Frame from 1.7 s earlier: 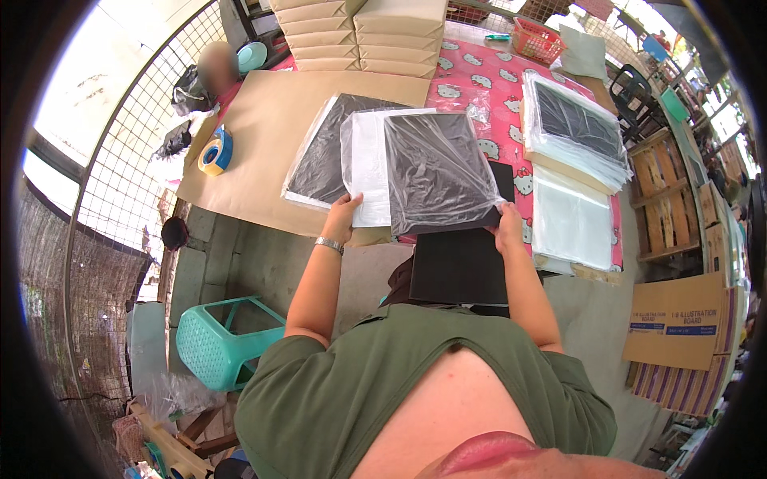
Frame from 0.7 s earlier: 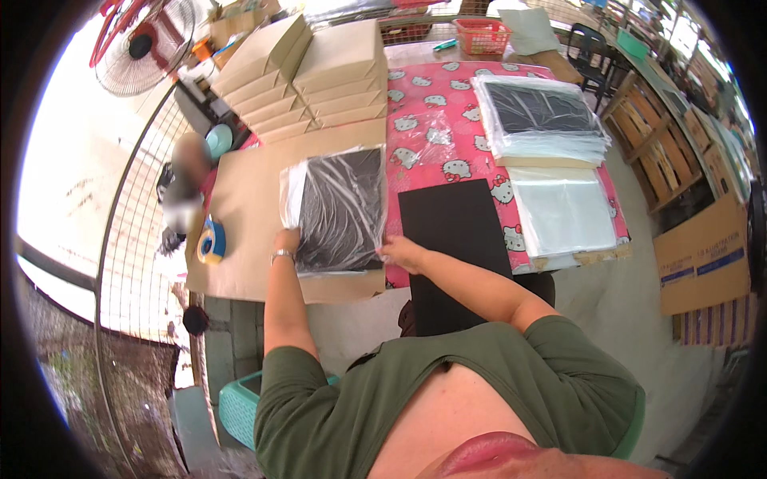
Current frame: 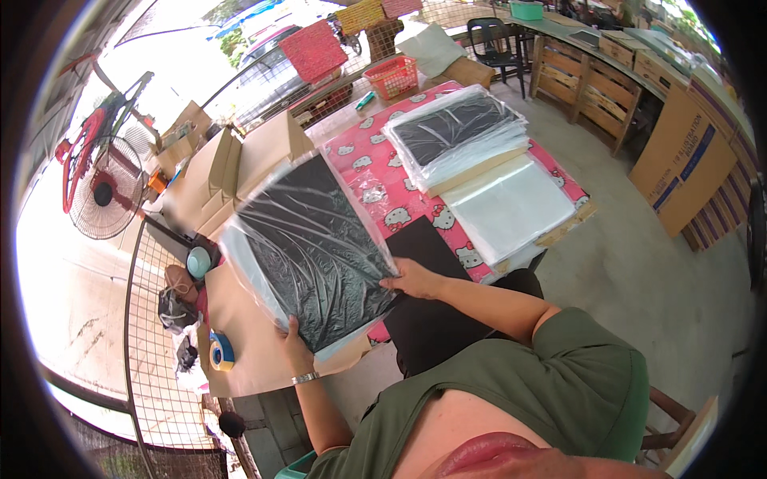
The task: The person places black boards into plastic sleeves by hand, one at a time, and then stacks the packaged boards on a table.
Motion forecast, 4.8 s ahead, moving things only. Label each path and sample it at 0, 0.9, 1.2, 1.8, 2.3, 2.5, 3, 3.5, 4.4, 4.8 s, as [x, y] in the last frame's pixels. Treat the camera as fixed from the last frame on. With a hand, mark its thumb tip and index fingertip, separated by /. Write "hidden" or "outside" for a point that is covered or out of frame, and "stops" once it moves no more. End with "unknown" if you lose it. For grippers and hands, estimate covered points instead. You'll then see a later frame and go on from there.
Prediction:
black boards in clear plastic sleeves: [312, 256] [387, 244] [379, 253] [375, 267] [411, 274] [421, 268] [408, 270] [415, 272] [431, 265] [433, 264]
left hand: [292, 317]/[283, 310] [311, 270]/[264, 249] [334, 273]/[266, 257] [342, 300]/[303, 309] [379, 289]/[358, 266] [359, 293]/[333, 271] [324, 299]/[314, 293] [325, 293]/[293, 281] [378, 284]/[361, 279] [380, 287]/[363, 289]
right hand: [381, 282]/[375, 268] [442, 228]/[446, 189] [436, 231]/[440, 204] [392, 257]/[397, 235] [442, 253]/[450, 232] [484, 222]/[486, 208] [465, 218]/[470, 196] [473, 223]/[471, 207] [501, 198]/[508, 201] [496, 185]/[498, 191]

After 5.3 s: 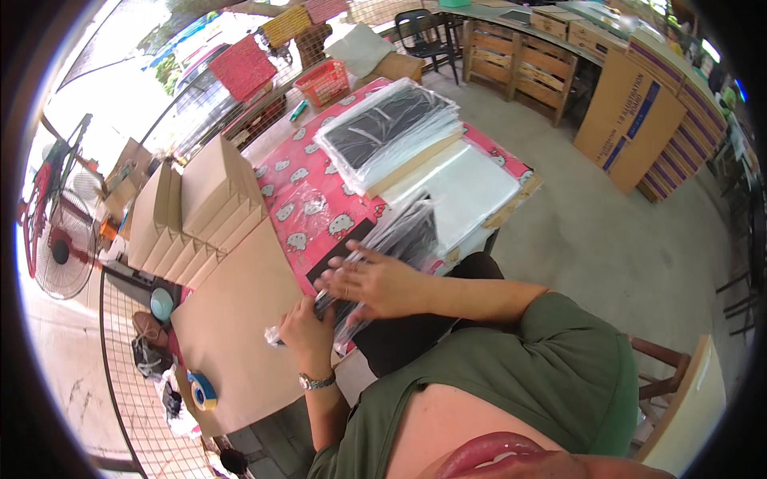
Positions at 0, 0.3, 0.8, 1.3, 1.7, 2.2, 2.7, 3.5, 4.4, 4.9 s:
black boards in clear plastic sleeves: [378, 263] [364, 278] [346, 287] [351, 273] [378, 296] [377, 301] [371, 292] [331, 209] [386, 116] [381, 125]
clear plastic sleeve: [461, 192] [461, 192] [461, 192] [461, 192] [461, 192] [461, 192] [461, 192] [461, 192] [461, 192] [444, 194]
left hand: [330, 302]/[315, 308] [315, 304]/[290, 291] [269, 341]/[273, 313] [302, 319]/[291, 313] [324, 333]/[335, 328] [331, 343]/[338, 341] [323, 336]/[333, 330] [285, 298]/[289, 289] unknown
right hand: [354, 322]/[325, 283] [427, 218]/[415, 189] [409, 221]/[413, 215] [406, 231]/[409, 227] [359, 260]/[360, 222] [389, 272]/[379, 251] [400, 360]/[372, 350] [375, 216]/[372, 209] [390, 133]/[391, 135] [451, 235]/[455, 232]

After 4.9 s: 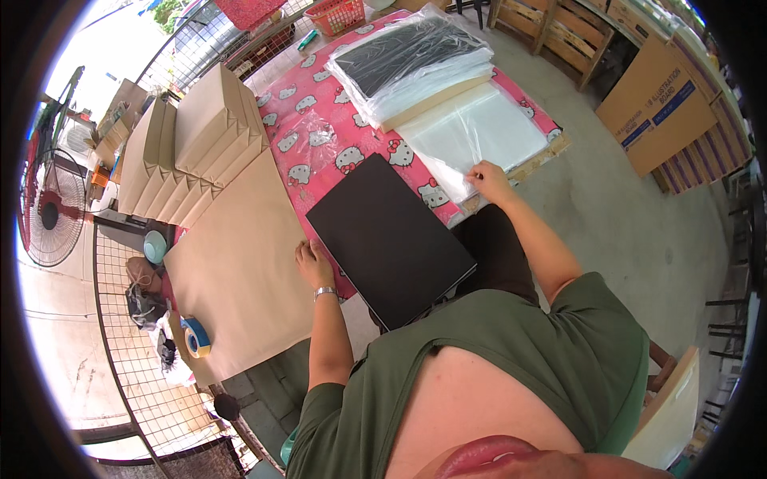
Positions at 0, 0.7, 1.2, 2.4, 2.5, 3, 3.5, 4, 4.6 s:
clear plastic sleeve: [473, 138] [477, 138] [475, 137] [429, 257] [429, 254] [427, 239] [437, 262] [444, 276] [426, 295]
left hand: [313, 242]/[309, 243] [317, 243]/[312, 244] [317, 243]/[312, 243] [389, 229]/[389, 233] [385, 232]/[384, 232] [395, 229]/[389, 217] [394, 238]/[386, 237] [360, 240]/[351, 244] [310, 275]/[310, 269]
right hand: [468, 182]/[472, 179] [452, 182]/[463, 175] [443, 165]/[453, 160] [407, 227]/[406, 218] [410, 213]/[408, 209] [415, 200]/[414, 201] [411, 203]/[412, 204] [410, 256]/[411, 262] [455, 248]/[445, 246]

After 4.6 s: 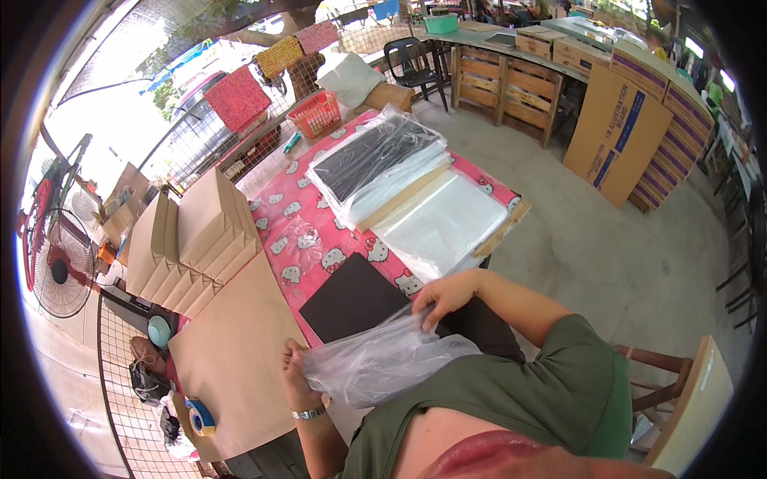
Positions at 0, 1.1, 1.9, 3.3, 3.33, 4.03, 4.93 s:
clear plastic sleeve: [383, 359] [391, 332] [394, 315] [348, 309] [348, 308] [295, 275] [346, 345]
black board with white back: [366, 314] [366, 314] [366, 314] [381, 327] [381, 326] [342, 317] [345, 347]
left hand: [301, 356]/[301, 352] [312, 357]/[323, 351] [370, 365]/[374, 361] [303, 312]/[303, 308] [303, 312]/[303, 308] [234, 312]/[240, 314] [295, 367]/[302, 366]
right hand: [423, 324]/[416, 325] [428, 288]/[420, 289] [390, 244]/[376, 235] [362, 259]/[359, 252] [361, 258]/[358, 251] [326, 225]/[318, 206] [407, 295]/[390, 288]

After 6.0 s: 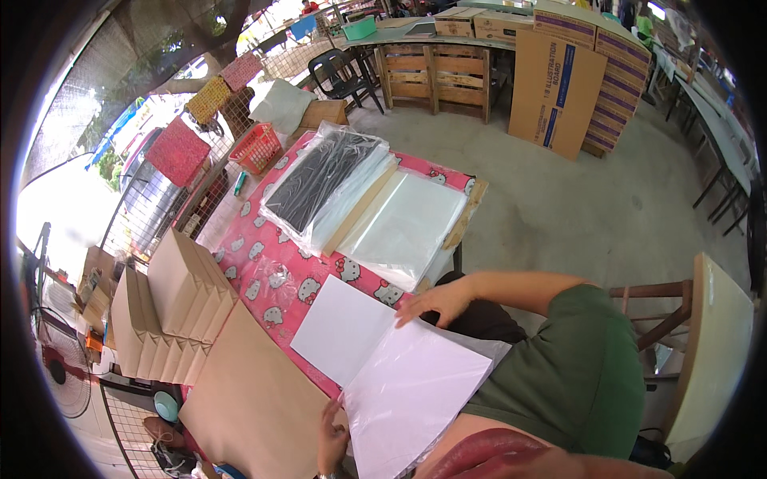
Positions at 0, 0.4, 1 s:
clear plastic sleeve: [410, 389] [348, 373] [290, 371]
black board with white back: [410, 389] [348, 373] [295, 376]
left hand: [349, 419]/[340, 400] [349, 390]/[349, 387] [316, 437]/[316, 434]
right hand: [432, 331]/[404, 326] [390, 336]/[385, 332] [340, 379]/[331, 361]

